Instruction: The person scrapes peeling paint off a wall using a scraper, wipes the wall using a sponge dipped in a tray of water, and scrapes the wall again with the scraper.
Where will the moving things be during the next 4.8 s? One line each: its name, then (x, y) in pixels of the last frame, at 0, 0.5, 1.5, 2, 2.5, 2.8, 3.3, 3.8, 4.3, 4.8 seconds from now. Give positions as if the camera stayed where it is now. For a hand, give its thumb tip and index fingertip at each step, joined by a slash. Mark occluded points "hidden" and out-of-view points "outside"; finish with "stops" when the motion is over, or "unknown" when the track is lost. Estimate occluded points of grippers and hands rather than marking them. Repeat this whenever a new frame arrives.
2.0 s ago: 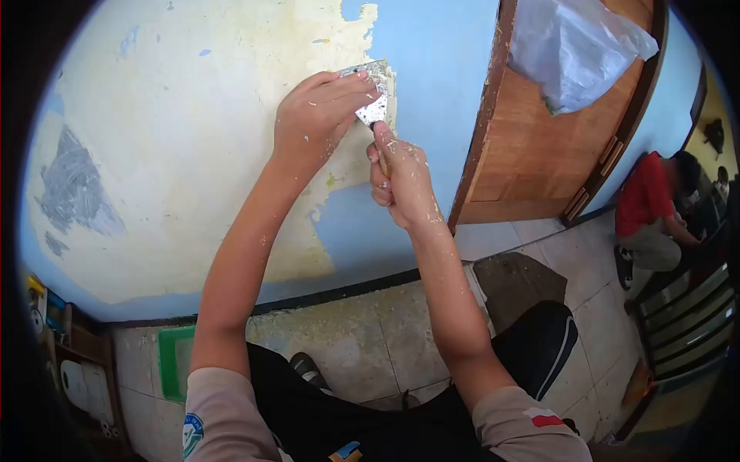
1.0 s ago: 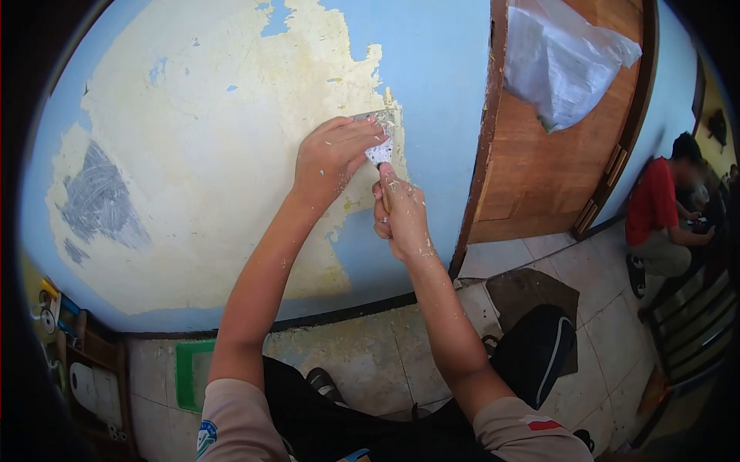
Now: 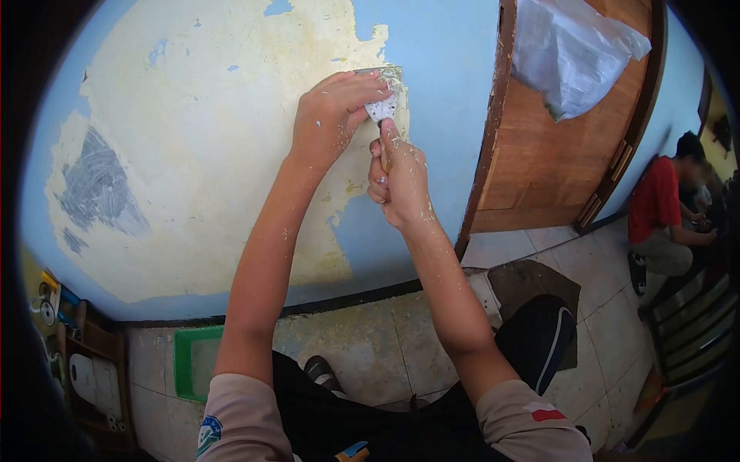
metal paint scraper with wooden handle: (384, 120) (390, 121) (396, 107) (404, 82) (404, 92) (399, 85) (403, 64) (381, 85) (384, 86) (358, 81)
left hand: (366, 108)/(388, 92) (367, 106)/(390, 90) (375, 90)/(398, 74) (384, 68)/(404, 52) (379, 76)/(401, 58) (373, 72)/(396, 56) (380, 50)/(397, 32) (359, 70)/(383, 53) (357, 71)/(379, 55) (335, 64)/(351, 46)

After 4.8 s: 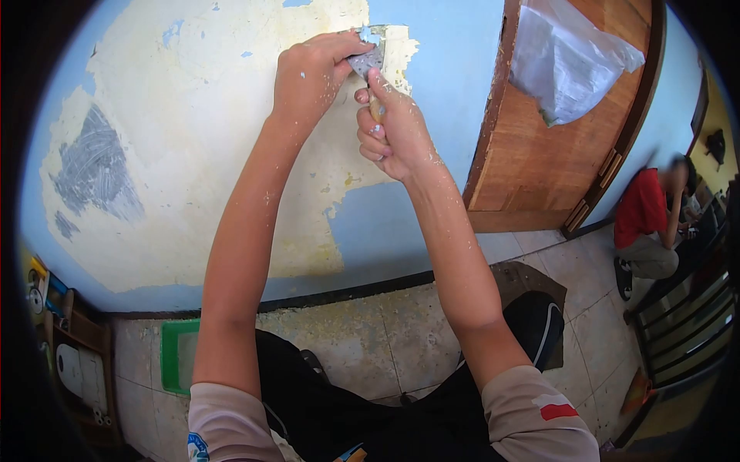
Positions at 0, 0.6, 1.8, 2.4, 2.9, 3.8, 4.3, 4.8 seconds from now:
metal paint scraper with wooden handle: (369, 76) (365, 95) (376, 77) (376, 83) (379, 85) (421, 159) (408, 153) (427, 140)
left hand: (347, 59)/(364, 43) (349, 75)/(369, 65) (353, 63)/(371, 44) (350, 69)/(373, 50) (359, 71)/(379, 52) (395, 146)/(404, 139) (395, 143)/(403, 138) (414, 132)/(423, 124)
right hand: (373, 74)/(362, 107) (371, 89)/(365, 122) (383, 71)/(375, 98) (381, 77)/(371, 107) (387, 74)/(378, 106) (433, 151)/(426, 191) (416, 153)/(411, 185) (433, 141)/(434, 175)

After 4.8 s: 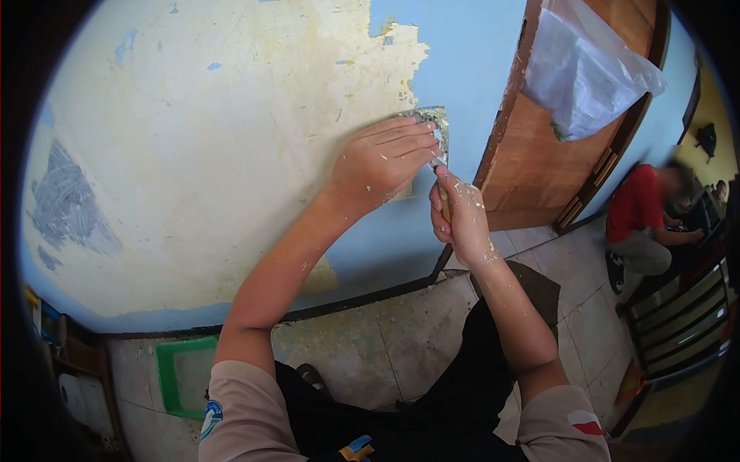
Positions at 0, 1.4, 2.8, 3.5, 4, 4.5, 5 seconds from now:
metal paint scraper with wooden handle: (437, 165) (414, 98) (401, 148) (402, 150) (406, 144) stops
left hand: (422, 156)/(435, 148) (384, 96)/(392, 84) (387, 136)/(407, 127) (392, 140)/(406, 132) (398, 132)/(415, 123) (393, 135)/(413, 125) (399, 125)/(417, 115)
right hand: (444, 166)/(443, 204) (417, 97)/(413, 141) (403, 146)/(406, 188) (404, 147)/(410, 189) (407, 140)/(411, 186) (407, 140)/(412, 188) (411, 134)/(415, 182)

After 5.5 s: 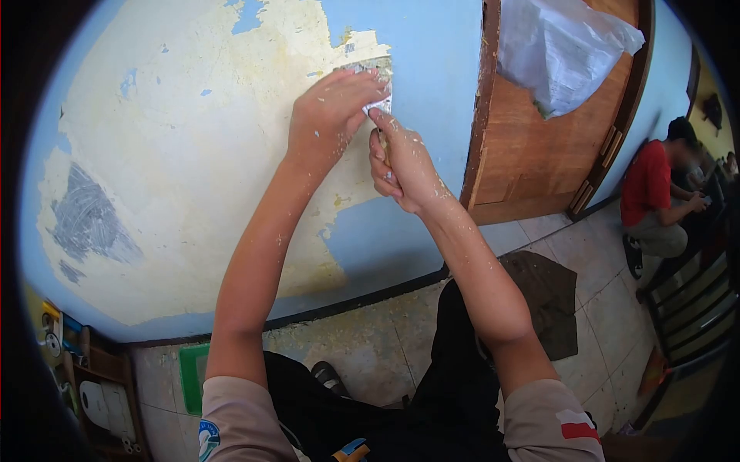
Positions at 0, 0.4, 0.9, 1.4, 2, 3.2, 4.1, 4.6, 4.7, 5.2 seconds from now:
metal paint scraper with wooden handle: (375, 112) (380, 119) (381, 127) (376, 100) (374, 97) (364, 102) (429, 255) (434, 267) (434, 250) (421, 220)
left hand: (366, 108)/(382, 95) (371, 112)/(388, 100) (371, 120)/(386, 109) (364, 93)/(383, 80) (362, 90)/(382, 74) (354, 92)/(370, 77) (384, 287)/(390, 260) (387, 327)/(395, 313) (395, 317)/(402, 305) (406, 318)/(405, 306)
right hand: (376, 115)/(384, 156) (382, 119)/(390, 161) (383, 124)/(390, 164) (377, 102)/(383, 145) (378, 97)/(385, 143) (366, 97)/(366, 137) (423, 252)/(453, 253) (432, 271)/(464, 269) (432, 256)/(463, 262) (420, 222)/(435, 245)

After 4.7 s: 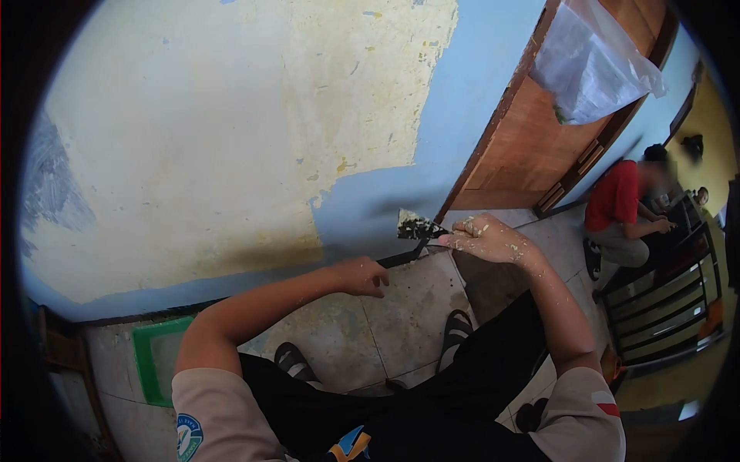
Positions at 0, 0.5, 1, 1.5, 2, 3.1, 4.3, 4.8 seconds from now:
metal paint scraper with wooden handle: (442, 232) (433, 199) (418, 211) (408, 209) (406, 207) (406, 206) (407, 202) (409, 190)
left hand: (379, 298)/(384, 285) (396, 300)/(394, 288) (388, 224)/(409, 215) (404, 204)/(422, 195) (405, 200)/(419, 193) (403, 204)/(419, 194) (403, 195)/(419, 186) (405, 183)/(421, 175)
right hand: (442, 238)/(468, 247) (433, 200)/(443, 226) (424, 210)/(416, 237) (413, 205)/(405, 233) (409, 202)/(403, 232) (407, 205)/(405, 236) (407, 195)/(406, 228) (410, 185)/(407, 220)

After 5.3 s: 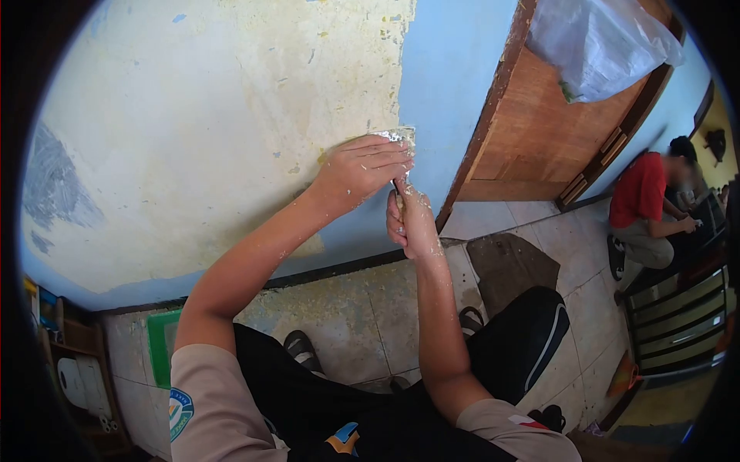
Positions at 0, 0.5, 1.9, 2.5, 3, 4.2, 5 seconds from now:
metal paint scraper with wooden handle: (397, 180) (397, 171) (395, 171) (399, 186) (395, 175) (393, 199) (312, 291)
left hand: (392, 174)/(407, 166) (391, 158)/(408, 149) (390, 167)/(406, 156) (395, 178)/(411, 166) (391, 166)/(408, 155) (382, 196)/(403, 182) (209, 293)/(209, 298)

